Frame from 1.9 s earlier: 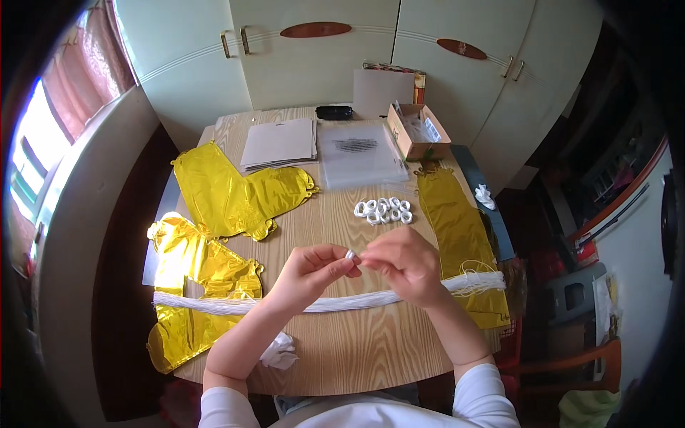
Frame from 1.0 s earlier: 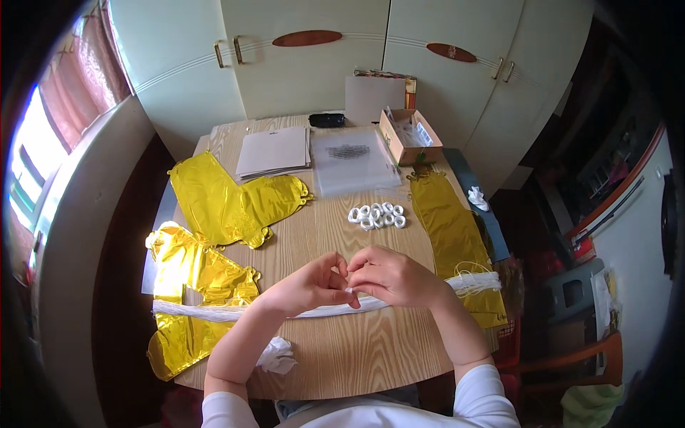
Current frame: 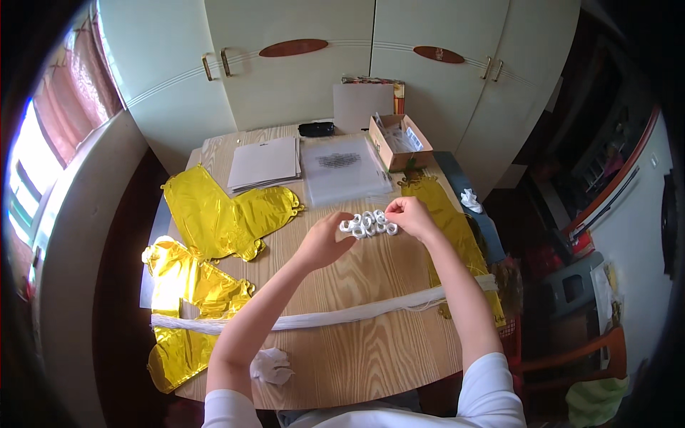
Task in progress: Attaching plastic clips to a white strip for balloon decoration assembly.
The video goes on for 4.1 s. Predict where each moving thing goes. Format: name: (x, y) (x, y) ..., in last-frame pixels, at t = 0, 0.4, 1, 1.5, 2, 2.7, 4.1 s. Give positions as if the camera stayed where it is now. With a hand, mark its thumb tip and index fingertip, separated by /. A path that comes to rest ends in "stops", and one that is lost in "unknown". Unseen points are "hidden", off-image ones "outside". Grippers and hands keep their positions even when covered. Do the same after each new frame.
white string coil: (382, 217) (376, 215) (375, 215) (374, 215) (364, 245) (348, 291) (378, 214)
left hand: (352, 238)/(349, 216) (374, 250)/(363, 213) (379, 254)/(367, 217) (375, 250)/(367, 214) (310, 307)/(310, 302) (326, 301)/(330, 294) (302, 269)/(305, 260)
right hand: (387, 215)/(387, 214) (380, 216)/(381, 216) (378, 218)/(383, 218) (381, 216)/(381, 212) (344, 307)/(344, 303) (353, 287)/(354, 282) (381, 216)/(383, 216)

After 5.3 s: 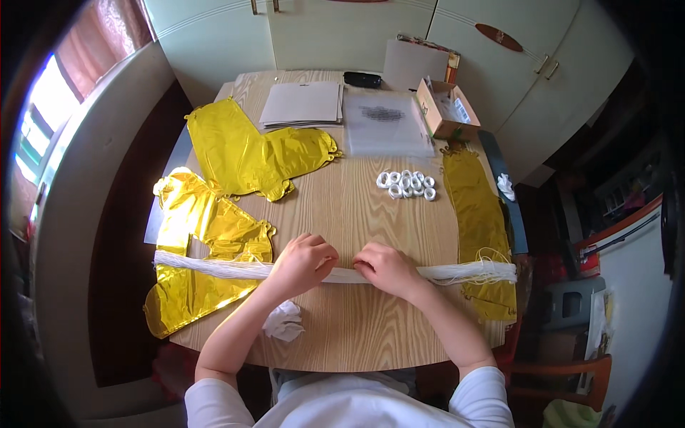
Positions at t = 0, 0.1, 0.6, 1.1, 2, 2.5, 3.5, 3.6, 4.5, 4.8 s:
white string coil: hidden hidden hidden hidden hidden hidden (361, 225) (335, 220) (357, 204) (357, 196)
left hand: (333, 263)/(333, 259) (333, 267)/(332, 263) (337, 275)/(337, 270) (336, 275)/(336, 270) (377, 250)/(375, 243) (379, 245)/(376, 239) (342, 231)/(353, 230) (333, 211)/(343, 220) (354, 227)/(363, 229) (347, 220)/(358, 221)
right hand: (359, 265)/(360, 262) (358, 269)/(359, 266) (360, 270)/(360, 269) (361, 268)/(362, 267) (365, 273)/(358, 259) (352, 273)/(335, 234) (366, 227)/(364, 229) (358, 225)/(360, 225) (355, 235)/(358, 233) (357, 237)/(357, 242)

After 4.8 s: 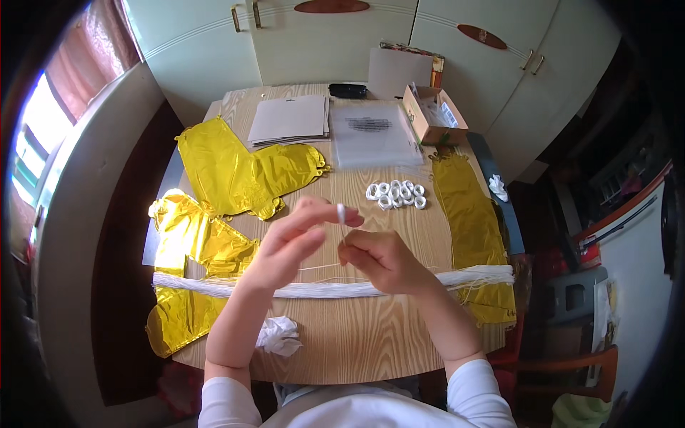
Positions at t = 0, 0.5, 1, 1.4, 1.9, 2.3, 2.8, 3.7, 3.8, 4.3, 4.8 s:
white string coil: (341, 214) (334, 240) (350, 254) (341, 220) (349, 247) (349, 217) (346, 219) (349, 244) (348, 243) (421, 191) (413, 190)
left hand: (332, 240)/(343, 239) (327, 245)/(339, 257) (337, 258)/(353, 260) (329, 231)/(344, 233) (339, 251)/(352, 256) (340, 236)/(350, 218) (340, 231)/(357, 215) (344, 247)/(346, 240) (342, 248)/(341, 235) (370, 218)/(375, 195) (397, 211)/(401, 183)
right hand: (344, 255)/(345, 259) (349, 242)/(353, 241) (359, 228)/(361, 230) (343, 261)/(343, 261) (357, 229)/(359, 231) (356, 234)/(359, 227) (350, 225)/(348, 218) (356, 240)/(352, 235) (357, 239)/(355, 234) (424, 191)/(424, 190) (418, 189)/(418, 189)

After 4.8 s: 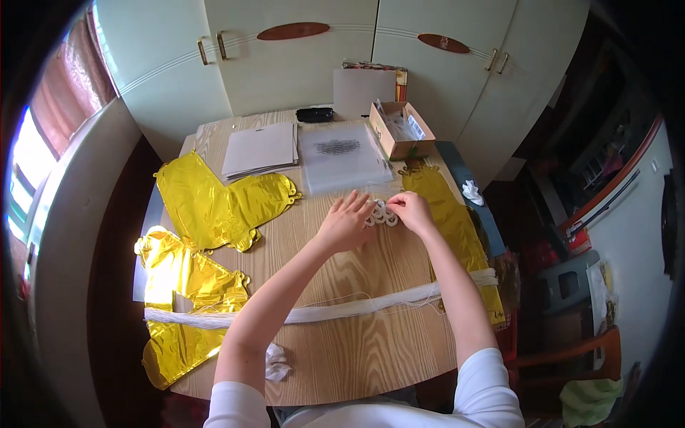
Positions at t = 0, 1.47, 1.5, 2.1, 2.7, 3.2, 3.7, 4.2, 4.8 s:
white string coil: hidden (358, 294) (358, 294) (346, 286) (326, 271) (309, 269) (307, 288) stops
left hand: (371, 230)/(373, 202) (345, 290)/(344, 281) (345, 290)/(344, 281) (328, 279)/(332, 269) (300, 275)/(303, 277) (295, 275)/(300, 282) (299, 296)/(303, 296) (296, 283)/(305, 288) (294, 290)/(310, 291)
right hand: (391, 205)/(391, 204) (372, 289)/(375, 286) (373, 292)/(376, 288) (322, 292)/(302, 268) (335, 277)/(333, 285) (311, 296)/(316, 292) (316, 277)/(318, 277) (319, 294)/(324, 289) (317, 280)/(325, 281)

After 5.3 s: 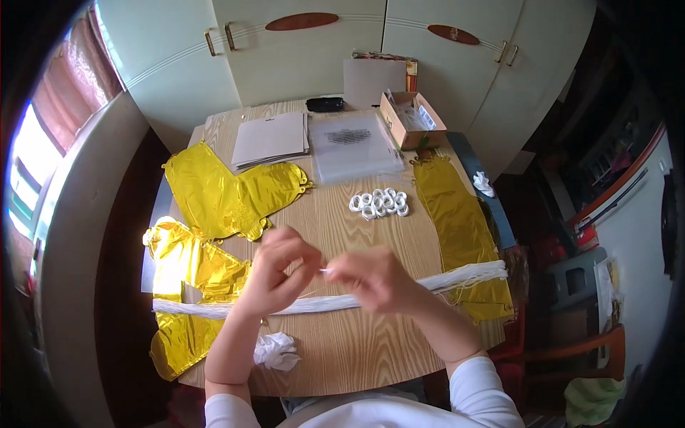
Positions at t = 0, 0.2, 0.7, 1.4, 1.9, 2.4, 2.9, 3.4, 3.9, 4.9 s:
white string coil: (323, 271) (319, 246) (321, 251) (331, 264) (335, 260) (324, 244) (310, 234) (327, 258) (376, 189) hidden
left hand: (309, 260)/(317, 259) (313, 259)/(321, 262) (314, 259)/(323, 258) (322, 272)/(331, 266) (328, 270)/(341, 261) (317, 257)/(332, 247) (306, 244)/(317, 231) (319, 260)/(319, 256) (303, 227)/(305, 223) (295, 223)/(294, 225)
right hand: (328, 280)/(333, 278) (326, 290)/(327, 288) (324, 263)/(326, 265) (336, 247)/(337, 243) (343, 247)/(340, 241) (334, 247)/(328, 236) (326, 264)/(317, 256) (338, 258)/(328, 251) (382, 183)/(379, 182) (369, 220)/(370, 193)

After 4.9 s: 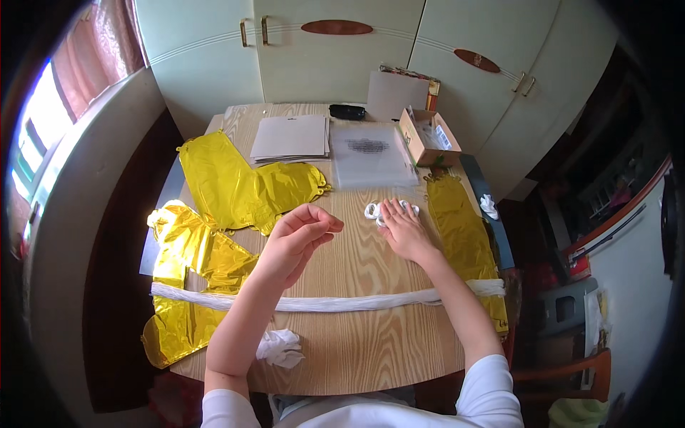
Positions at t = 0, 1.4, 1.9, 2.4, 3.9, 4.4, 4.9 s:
thin white string strands: hidden hidden hidden hidden (359, 274) (373, 262) (366, 265)
left hand: (324, 221)/(324, 223) outside outside (354, 291)/(355, 282) (337, 251)/(340, 259) (338, 232)/(344, 234) (302, 227)/(312, 230)
right hand: (381, 228)/(385, 202) (369, 295)/(371, 293) (365, 294)/(367, 290) (366, 293)/(366, 288) (385, 248)/(382, 252) (388, 272)/(390, 273) (391, 236)/(392, 238)

